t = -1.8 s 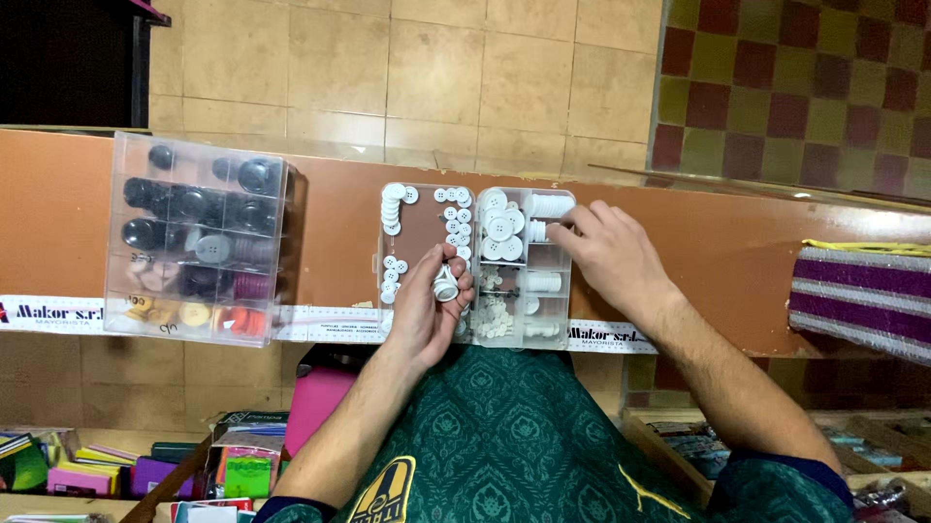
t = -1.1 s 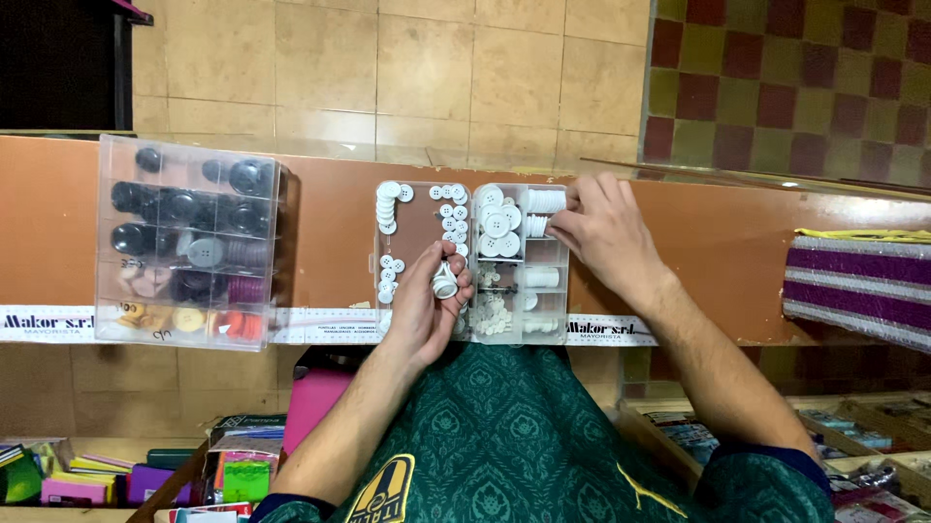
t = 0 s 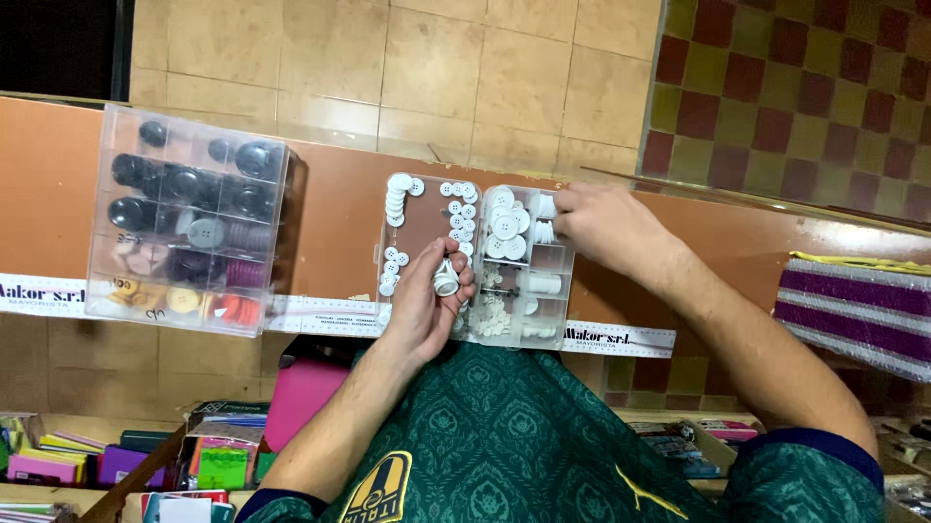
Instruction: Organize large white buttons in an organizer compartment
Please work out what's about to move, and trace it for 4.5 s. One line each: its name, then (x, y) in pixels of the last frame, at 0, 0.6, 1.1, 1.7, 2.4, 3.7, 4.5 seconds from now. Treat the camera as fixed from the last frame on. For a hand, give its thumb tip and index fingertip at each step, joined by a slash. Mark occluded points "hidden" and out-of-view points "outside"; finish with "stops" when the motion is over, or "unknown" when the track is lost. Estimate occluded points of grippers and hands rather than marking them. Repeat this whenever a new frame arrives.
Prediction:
right hand: (567, 229)/(573, 235) (569, 237)/(569, 243) (569, 237)/(563, 237) (578, 250)/(563, 240) (580, 245)/(583, 244) (574, 257)/(569, 244) (572, 268)/(571, 260)

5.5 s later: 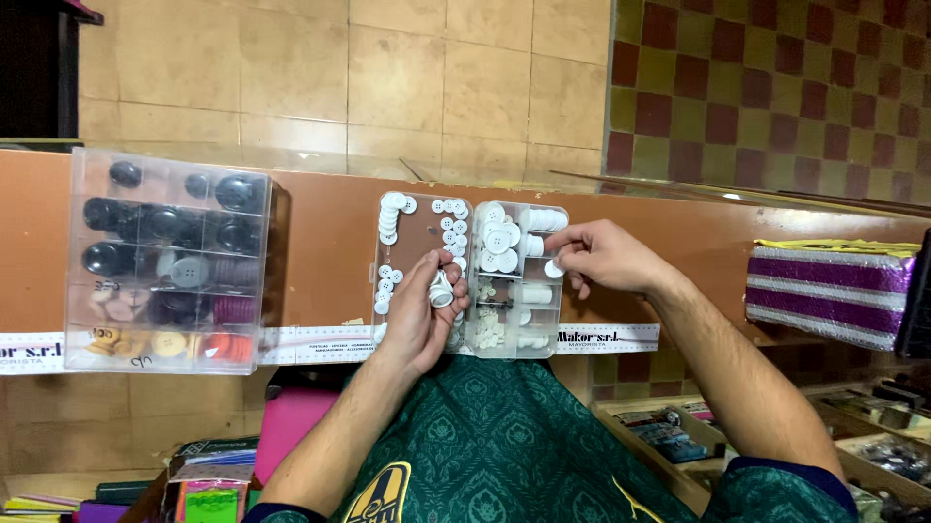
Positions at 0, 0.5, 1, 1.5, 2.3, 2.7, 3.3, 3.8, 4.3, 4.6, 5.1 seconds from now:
handful of large white buttons: (439, 291) (450, 295) (450, 296) (476, 291) (465, 287) (461, 288) (471, 290) (487, 292) (480, 286) stops
large white button: (554, 269) (572, 246) hidden hidden hidden hidden hidden hidden hidden hidden hidden
large white button: hidden hidden hidden hidden hidden hidden hidden (504, 284) (578, 247) (554, 239) hidden
left hand: (434, 254)/(450, 258) (444, 257)/(459, 261) (444, 259)/(459, 262) (472, 255)/(490, 262) (458, 255)/(475, 258) (454, 254)/(471, 258) (463, 256)/(483, 259) (484, 261)/(504, 254) (472, 258)/(492, 256) stops
right hand: (561, 267)/(546, 252) (583, 251)/(580, 229) (559, 246)/(563, 232) (486, 306)/(491, 283) (572, 253)/(565, 250) (553, 251)/(553, 242) (571, 243)/(574, 242) (508, 291)/(512, 278) (579, 255)/(585, 255) (557, 247)/(564, 246) (560, 248)/(557, 247)

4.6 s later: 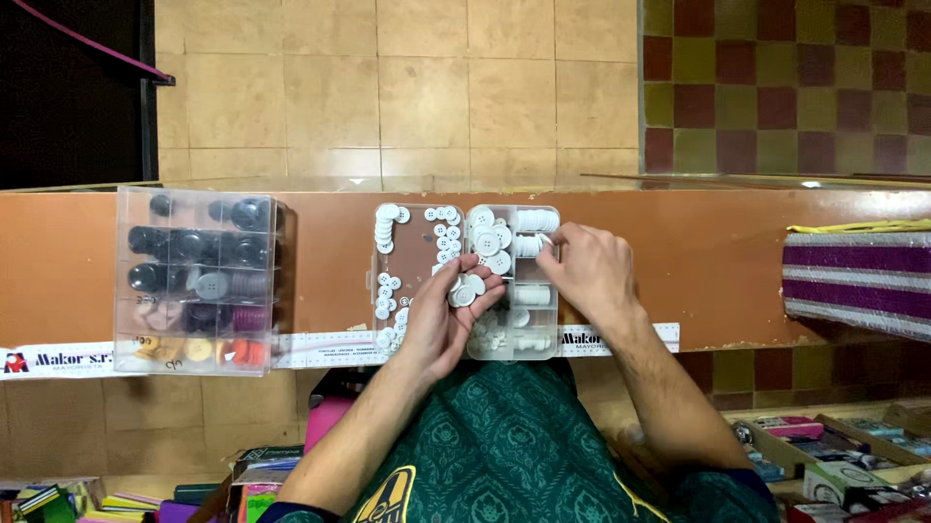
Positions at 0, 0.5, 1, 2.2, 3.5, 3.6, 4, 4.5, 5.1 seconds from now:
large white button: hidden hidden (495, 277) (549, 238) hidden hidden hidden hidden hidden
left hand: (454, 263)/(476, 260) (458, 261)/(479, 260) (469, 262)/(498, 252) (453, 261)/(477, 257) (471, 253)/(498, 249) (469, 253)/(496, 251) (465, 252)/(492, 250) (467, 253)/(493, 251) (481, 254)/(510, 248)
right hand: (547, 248)/(556, 246) (549, 248)/(549, 247) (497, 284)/(501, 265) (562, 242)/(561, 233) (572, 236)/(583, 234) (557, 239)/(569, 236) (563, 248)/(569, 229) (555, 254)/(560, 234) (527, 286)/(533, 266)

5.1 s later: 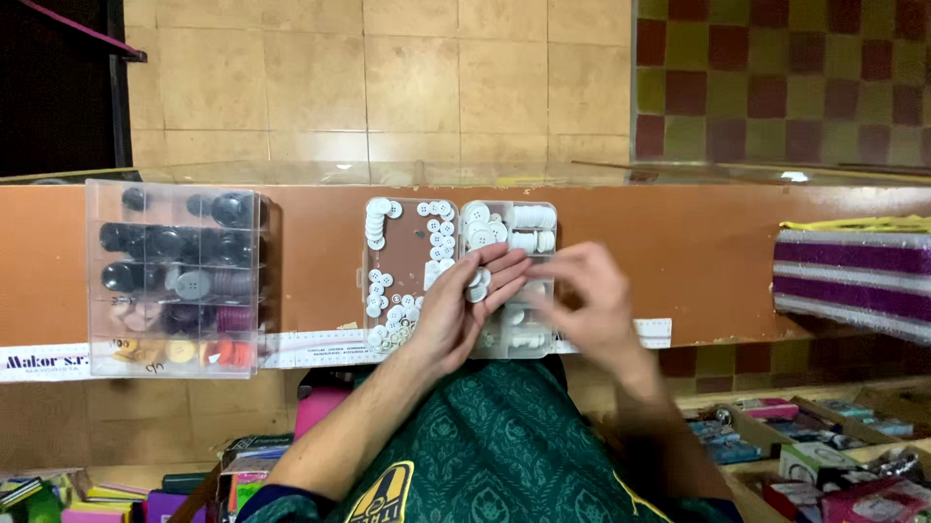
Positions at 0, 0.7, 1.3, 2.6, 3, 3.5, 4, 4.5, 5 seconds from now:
handful of large white buttons: (477, 285) (446, 271) (436, 278) (466, 287) (460, 286) (466, 284) (476, 305) (476, 311) (462, 303)
large white button: hidden (569, 248) (541, 240) hidden hidden hidden hidden hidden hidden
large white button: hidden hidden hidden hidden hidden hidden (494, 304) (546, 277) hidden
left hand: (477, 256)/(506, 248) (438, 248)/(463, 246) (428, 255)/(451, 250) (468, 293)/(491, 255) (466, 286)/(485, 252) (472, 283)/(488, 250) (488, 301)/(503, 278) (493, 300)/(517, 280) (477, 292)/(501, 285)
right hand: (523, 290)/(531, 269) (576, 257)/(577, 254) (558, 240)/(552, 246) (563, 252)/(556, 254) (549, 241)/(549, 253) (554, 251)/(554, 243) (497, 320)/(495, 294) (551, 281)/(552, 280) (551, 239)/(552, 248)

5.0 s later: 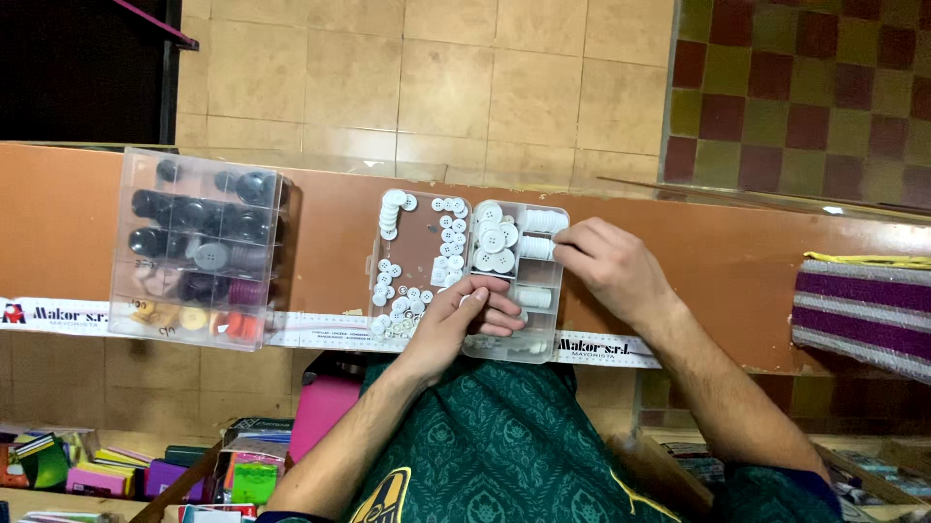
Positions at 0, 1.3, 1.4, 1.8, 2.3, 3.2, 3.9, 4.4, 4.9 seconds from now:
handful of large white buttons: (467, 301) (433, 297) (433, 297) (451, 299) hidden hidden hidden hidden hidden
left hand: (482, 291)/(507, 287) (426, 276)/(461, 260) (426, 276)/(461, 259) (452, 279)/(481, 258) (475, 266)/(501, 237) (326, 284)/(325, 275) (338, 297)/(347, 288) (352, 296)/(358, 289) (364, 259)/(406, 259)
right hand: (561, 246)/(562, 255) (556, 244)/(561, 251) (554, 242)/(555, 254) (554, 262)/(555, 261) (551, 265)/(548, 260) (448, 299)/(442, 296) (442, 329)/(444, 305) (421, 295)/(427, 293) (358, 317)/(376, 308)

